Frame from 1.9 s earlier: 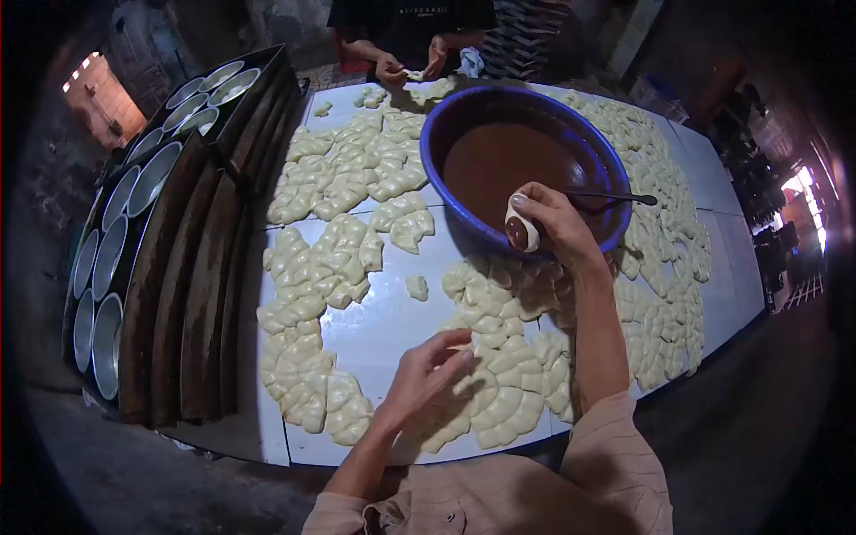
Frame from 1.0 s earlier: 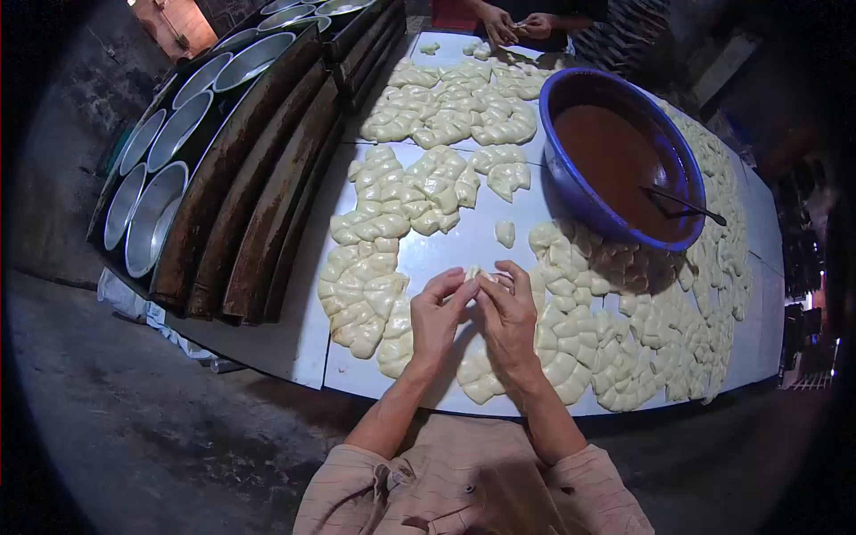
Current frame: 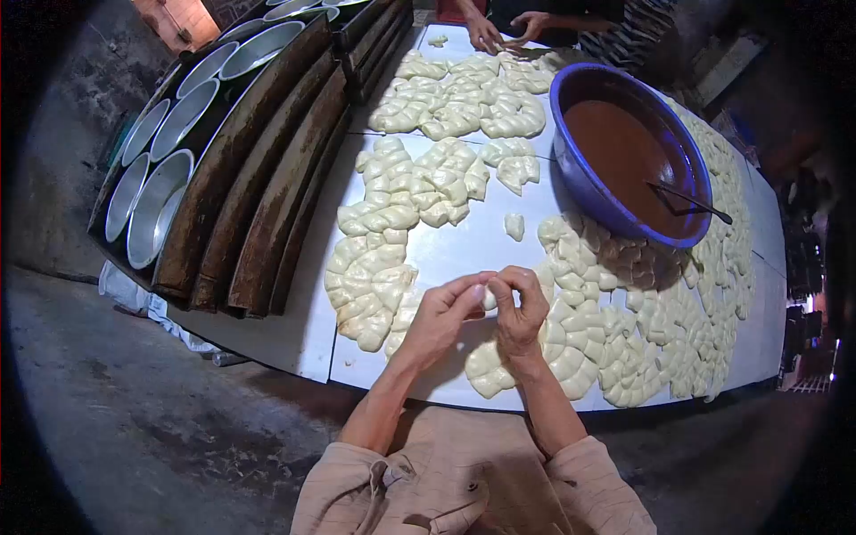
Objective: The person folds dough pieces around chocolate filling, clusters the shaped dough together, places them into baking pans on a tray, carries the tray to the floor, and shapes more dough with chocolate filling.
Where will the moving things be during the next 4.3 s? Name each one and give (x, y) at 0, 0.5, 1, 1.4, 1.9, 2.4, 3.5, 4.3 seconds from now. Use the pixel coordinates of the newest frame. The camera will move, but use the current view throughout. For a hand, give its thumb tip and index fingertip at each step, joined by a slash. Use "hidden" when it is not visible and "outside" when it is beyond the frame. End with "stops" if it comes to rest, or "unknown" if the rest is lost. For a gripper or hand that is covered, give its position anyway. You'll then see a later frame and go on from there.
pale dough piece: (488, 297) (464, 296) (475, 283) stops
pale dough piece: (416, 353) (416, 353) (416, 353) (437, 352) (434, 356) (446, 371) (452, 364) (484, 310)
left hand: (486, 295)/(493, 281) (450, 274)/(450, 263) (389, 333)/(388, 322) (415, 349)/(429, 331) (429, 352)/(433, 341) (425, 348)/(432, 341) (432, 371)/(434, 355) (483, 335)/(471, 294)
right hand: (492, 281)/(498, 277) (476, 302)/(475, 287) (431, 357)/(453, 345) (450, 351)/(452, 346) (437, 355)/(448, 352) (456, 377)/(459, 366) (435, 373)/(447, 354) (495, 313)/(487, 299)

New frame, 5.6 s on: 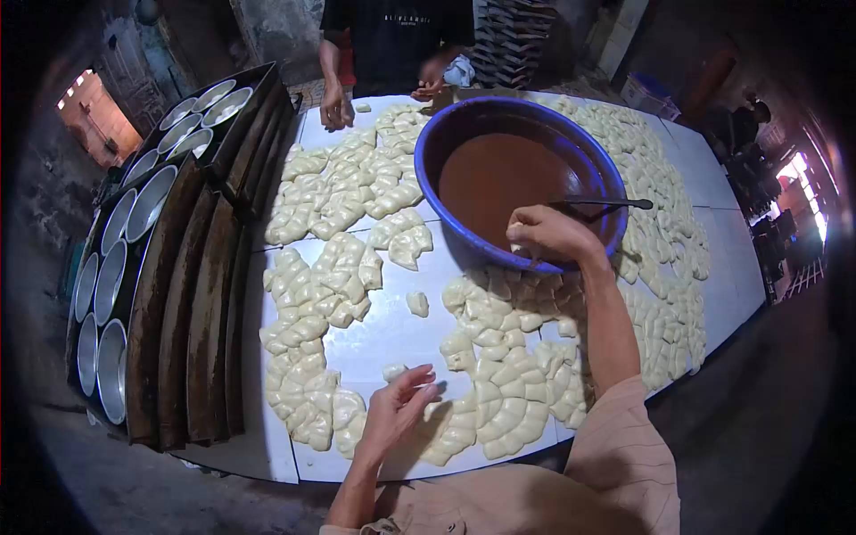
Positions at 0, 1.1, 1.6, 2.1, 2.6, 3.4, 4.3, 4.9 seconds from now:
pale dough piece: (520, 246) (381, 349) (386, 360) (381, 370) (393, 370) stops
pale dough piece: hidden hidden hidden hidden (347, 445) (371, 422) (380, 427) (410, 390)
left hand: (433, 389)/(429, 367) (364, 362)/(367, 349) (367, 373)/(368, 354) (361, 363)/(370, 358) (308, 418)/(301, 406) (357, 436)/(355, 417) (373, 437)/(372, 421) (398, 440)/(376, 385)
right hand: (511, 238)/(511, 239) (376, 374)/(370, 362) (376, 367)/(374, 355) (372, 383)/(372, 365) (380, 379)/(384, 372) (366, 427)/(371, 414) (371, 437)/(372, 430) (418, 391)/(413, 367)

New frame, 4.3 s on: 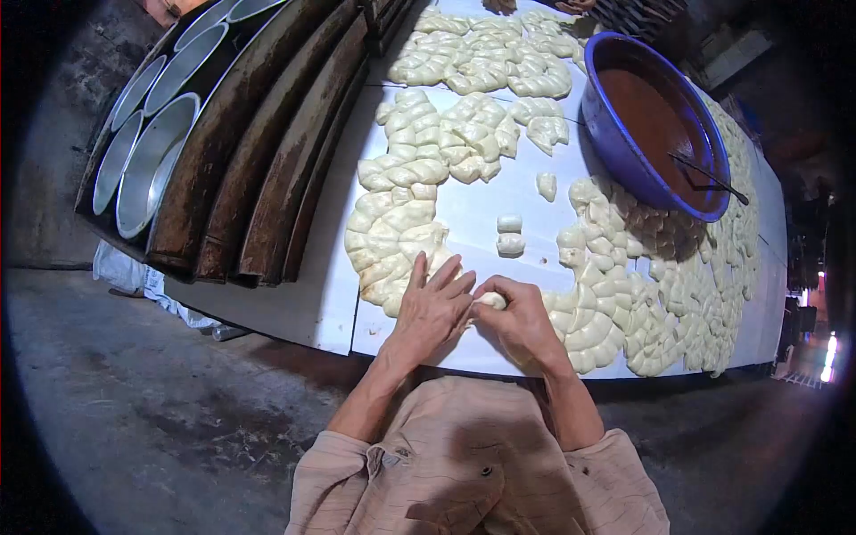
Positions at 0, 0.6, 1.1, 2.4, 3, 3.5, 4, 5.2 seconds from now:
pale dough piece: (491, 301) (560, 260) hidden (653, 189) (522, 209) (523, 222) (511, 220) (489, 234)
left hand: (467, 314)/(473, 294) (535, 314)/(527, 244) (659, 274)/(643, 198) (615, 210)/(617, 214) (525, 210)/(518, 197) (524, 209)/(525, 205) (518, 214)/(519, 205) (404, 326)/(401, 312)
right hand: (482, 309)/(480, 302) (569, 263)/(564, 239) (642, 250)/(641, 233) (670, 164)/(659, 167) (530, 234)/(535, 208) (530, 244)/(530, 217) (531, 203)/(525, 198) (445, 338)/(446, 321)

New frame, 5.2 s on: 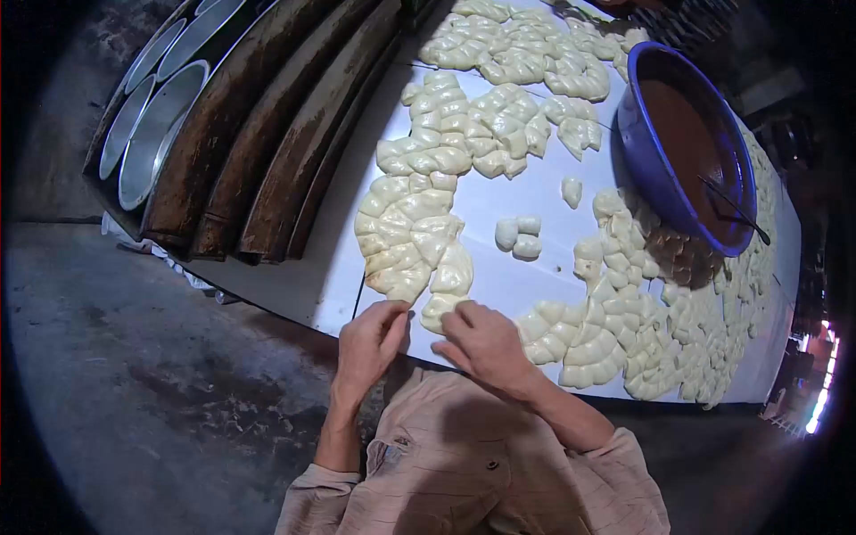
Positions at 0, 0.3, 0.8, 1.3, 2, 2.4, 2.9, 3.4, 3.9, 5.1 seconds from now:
pale dough piece: (440, 313) (484, 320) (489, 316) (512, 318) (561, 289) (647, 287) (673, 197) (656, 225) (562, 215) (529, 253)
left hand: (406, 320)/(405, 305) (458, 327)/(464, 302) (482, 328)/(484, 271) (476, 326)/(483, 311) (556, 304)/(549, 274) (674, 320)/(657, 230) (617, 281)/(614, 253) (646, 218)/(654, 223) (568, 225)/(561, 210) (511, 237)/(511, 232)
right hand: (446, 338)/(449, 321) (495, 318)/(484, 305) (494, 305)/(487, 301) (503, 333)/(500, 322) (571, 291)/(573, 275) (673, 285)/(668, 266) (684, 194)/(680, 189) (684, 201)/(676, 196) (573, 240)/(576, 217) (551, 262)/(554, 239)

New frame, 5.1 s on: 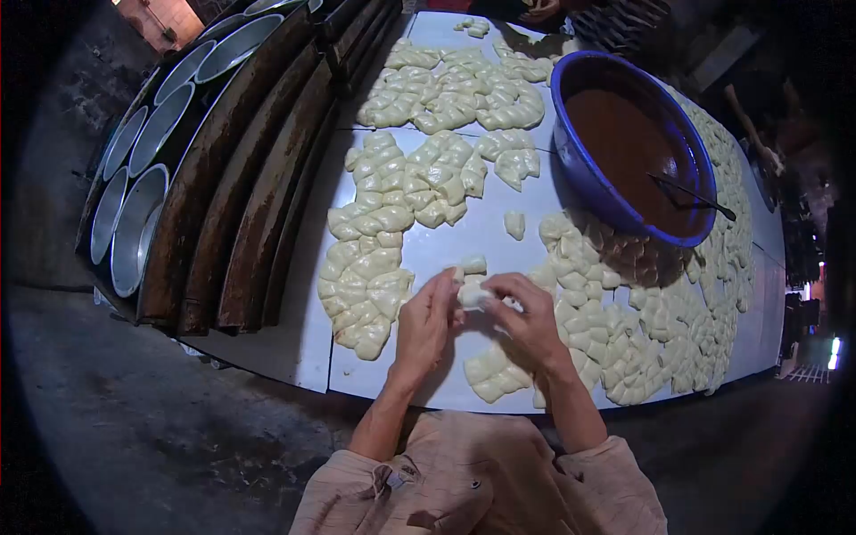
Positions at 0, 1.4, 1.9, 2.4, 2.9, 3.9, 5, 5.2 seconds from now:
pale dough piece: (473, 293) (463, 250) stops
pale dough piece: hidden (439, 345) (442, 337) (495, 322) (552, 287) (652, 213) (502, 280) (505, 293)
left hand: (450, 283)/(454, 277) (430, 350)/(428, 335) (422, 349)/(426, 334) (479, 356)/(466, 306) (584, 339)/(572, 263) (594, 277)/(591, 267) (502, 260)/(503, 253) (503, 286)/(506, 277)
right hand: (489, 299)/(491, 278) (439, 339)/(440, 330) (430, 344)/(432, 339) (503, 330)/(496, 306) (571, 318)/(568, 297) (655, 184)/(647, 192) (507, 299)/(504, 273) (509, 301)/(516, 289)

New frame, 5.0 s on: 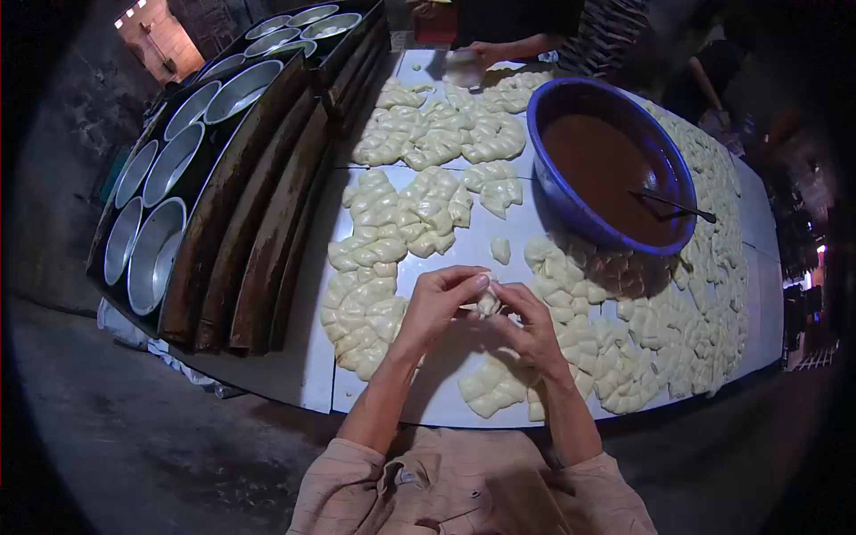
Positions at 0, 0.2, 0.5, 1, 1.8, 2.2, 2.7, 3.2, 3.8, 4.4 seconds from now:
pale dough piece: (487, 300) (489, 311) (480, 337) (494, 276) (477, 277) stops
pale dough piece: (408, 341) (408, 341) (408, 341) (407, 343) (404, 347) (440, 343) (439, 342) (440, 351) (484, 348) (562, 302)
left hand: (485, 281)/(487, 276) (487, 305)/(490, 297) (476, 333)/(485, 324) (435, 276)/(431, 266) (370, 346)/(367, 338) (427, 354)/(428, 337) (431, 355)/(426, 321) (424, 357)/(429, 340) (479, 365)/(469, 330) (589, 309)/(559, 258)
right hand: (491, 316)/(487, 293) (493, 317)/(498, 306) (482, 326)/(490, 323) (498, 281)/(499, 268) (396, 369)/(406, 341) (443, 334)/(437, 335) (447, 332)/(434, 329) (430, 361)/(428, 351) (487, 345)/(481, 333) (585, 287)/(579, 279)

